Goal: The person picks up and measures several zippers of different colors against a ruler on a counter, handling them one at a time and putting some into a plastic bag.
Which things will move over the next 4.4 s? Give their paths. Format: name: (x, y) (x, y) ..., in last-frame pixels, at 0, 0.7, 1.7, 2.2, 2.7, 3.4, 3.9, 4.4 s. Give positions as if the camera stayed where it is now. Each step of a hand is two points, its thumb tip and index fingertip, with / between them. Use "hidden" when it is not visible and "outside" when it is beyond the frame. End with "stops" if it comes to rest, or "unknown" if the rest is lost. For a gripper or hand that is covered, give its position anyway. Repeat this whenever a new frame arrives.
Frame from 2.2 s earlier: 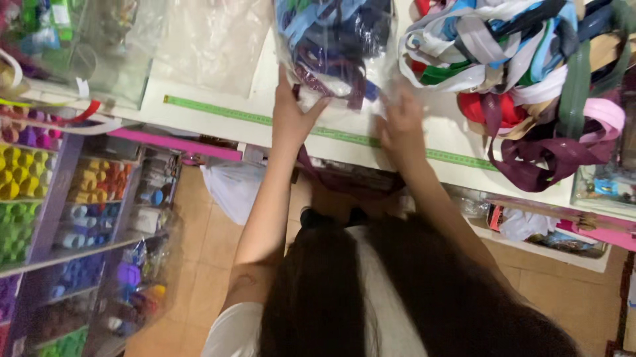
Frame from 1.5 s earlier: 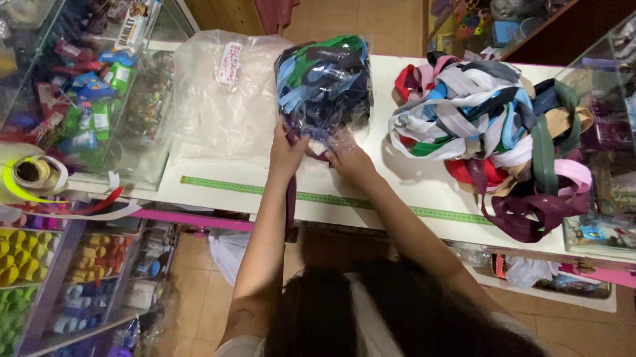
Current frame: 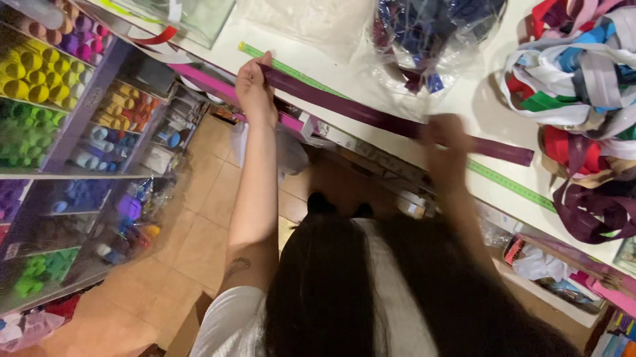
maroon zipper: (390, 121) (397, 128) (400, 126) (413, 138) (387, 116) (403, 124) (400, 125) (408, 135)
left hand: (255, 64)/(259, 62) (272, 70)/(264, 57) (296, 76)/(278, 51) (286, 63)/(296, 64) (264, 43)/(273, 50) (325, 73)/(325, 70) (460, 177)/(460, 165) (444, 162)/(439, 164)
right hand: (428, 126)/(426, 121) (285, 85)/(287, 82) (290, 79)/(287, 82) (302, 85)/(303, 93) (432, 138)/(433, 138) (475, 155)/(477, 162) (475, 175)/(457, 173) (459, 191)/(462, 148)

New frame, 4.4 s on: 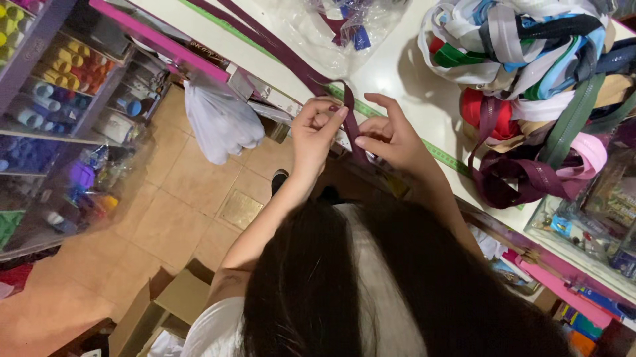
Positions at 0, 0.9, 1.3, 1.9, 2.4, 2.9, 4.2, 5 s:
maroon zipper: (308, 75) (303, 80) (288, 64) (268, 74) (272, 50) (274, 52) (261, 28) (244, 30)
left hand: (343, 106)/(339, 108) (207, 35)/(204, 42) outside/(153, 3) outside outside (170, 2)/outside (256, 54)/(255, 47) outside
right hand: (362, 140)/(368, 96) (395, 151)/(399, 146) (404, 149)/(406, 151) (387, 125)/(396, 119) (393, 130)/(402, 130) (384, 149)/(386, 141) (289, 80)/(298, 78) (266, 50)/(268, 57)

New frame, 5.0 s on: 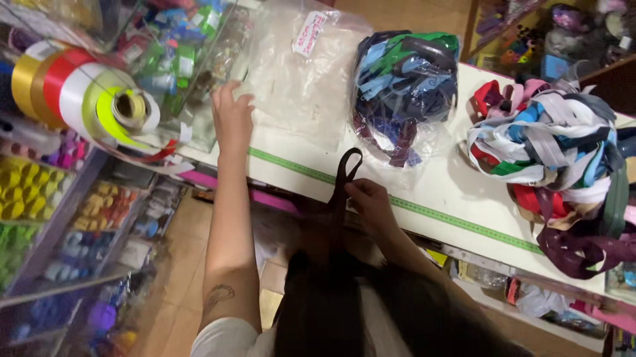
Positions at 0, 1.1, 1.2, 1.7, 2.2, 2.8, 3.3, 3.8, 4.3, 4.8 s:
maroon zipper: (343, 178) (301, 71) (309, 66) (312, 60) (313, 52) (310, 41) stops
maroon zipper: (545, 213) (545, 213) (545, 213) (545, 213) (545, 213) (545, 213) (545, 213) (545, 213) (549, 221) (517, 220)
clear plastic bag with label: (298, 79) (290, 89) (294, 89) (302, 91) (300, 99) stops
left hand: (252, 106)/(250, 100) (260, 143)/(260, 145) (259, 142)/(259, 143) (258, 151)/(233, 125) (240, 151)/(239, 123) (243, 131)/(243, 109) (396, 206)/(396, 203) (520, 225)/(536, 218) (549, 231)/(553, 218) (528, 215)/(516, 220)
right hand: (346, 183)/(345, 186) (311, 31)/(294, 42) (307, 42)/(303, 40) (310, 72)/(291, 69) (285, 87)/(287, 69) (322, 216)/(323, 198) (523, 254)/(526, 248) (558, 274)/(564, 266) (601, 251)/outside (579, 236)/(613, 226)

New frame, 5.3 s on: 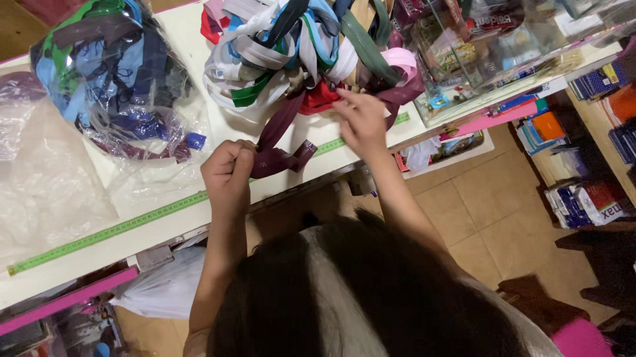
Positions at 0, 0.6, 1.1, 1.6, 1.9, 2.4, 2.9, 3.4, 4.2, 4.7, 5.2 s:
maroon zipper: (266, 144) (258, 162) (244, 129) (291, 126) (271, 158) (229, 199) (118, 267) (161, 224) (169, 214) (174, 207) (180, 206)
left hand: (248, 147)/(253, 166) (225, 185)/(238, 198) (230, 120)/(221, 114) (305, 120)/(300, 103) (274, 104)/(275, 103) (172, 167)/(170, 174) (63, 276)/(62, 283) (12, 313)/(12, 322) (37, 286)/(2, 288) (22, 284)/(4, 284) (21, 279)/(28, 279)
right hand: (333, 113)/(332, 105) (315, 110)/(320, 110) (316, 109)/(323, 107) (318, 112)/(322, 108) (315, 112)/(321, 107) (221, 171)/(221, 170) (130, 290)/(113, 273) (280, 156)/(285, 155) outside/(34, 305) (22, 293)/(46, 282) (41, 288)/(53, 275)

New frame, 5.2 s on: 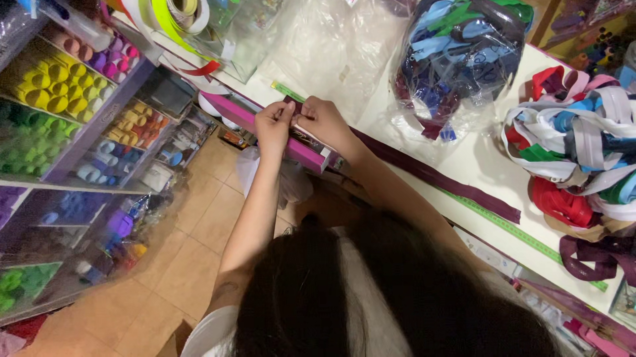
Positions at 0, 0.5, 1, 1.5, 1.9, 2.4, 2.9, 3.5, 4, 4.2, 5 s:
maroon zipper: (405, 163) (416, 168) (384, 149) (430, 161) (419, 159) (357, 174) (363, 144) (372, 144) (383, 146) (387, 150) (377, 146)
left hand: (294, 102)/(296, 106) (296, 101)/(299, 108) (277, 82)/(281, 87) (348, 128)/(351, 131) (426, 180)/(422, 170) (303, 140)/(299, 146) (264, 81)/(260, 88) (294, 102)/(280, 94) (285, 89)/(286, 92) (287, 92)/(289, 93) (301, 111)/(301, 102)
right hand: (297, 118)/(303, 117) (318, 116)/(319, 129) (411, 168)/(417, 176) (449, 173)/(452, 183) (439, 186)/(426, 176) (417, 206)/(417, 188) (447, 197)/(454, 186) (470, 203)/(477, 205) (483, 228)/(485, 217) (486, 241)/(491, 230) (435, 200)/(450, 193)

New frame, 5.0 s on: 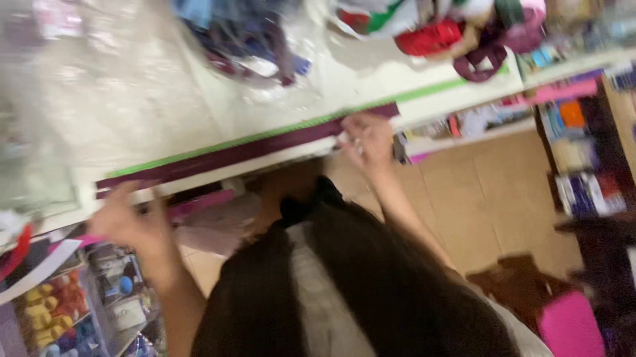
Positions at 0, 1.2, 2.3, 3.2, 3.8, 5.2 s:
maroon zipper: (248, 150) (168, 161) (168, 208) (83, 27) (128, 22) (128, 22)
maroon zipper: (492, 55) (492, 55) (492, 55) (492, 55) (492, 55) (427, 60)
clear plastic bag with label: (114, 79) (114, 79) (100, 49) (119, 44) (102, 76) (102, 76)
left hand: (152, 182)/(141, 176) (160, 183)/(157, 167) (46, 146)/(39, 149) (50, 169)/(43, 170) (239, 141)/(245, 137) (418, 69)/(419, 82)
right hand: (340, 136)/(344, 121) (183, 182)/(179, 170) (165, 202)/(168, 200) (65, 50)/(76, 65) (290, 137)/(278, 136) (475, 82)/(501, 43)

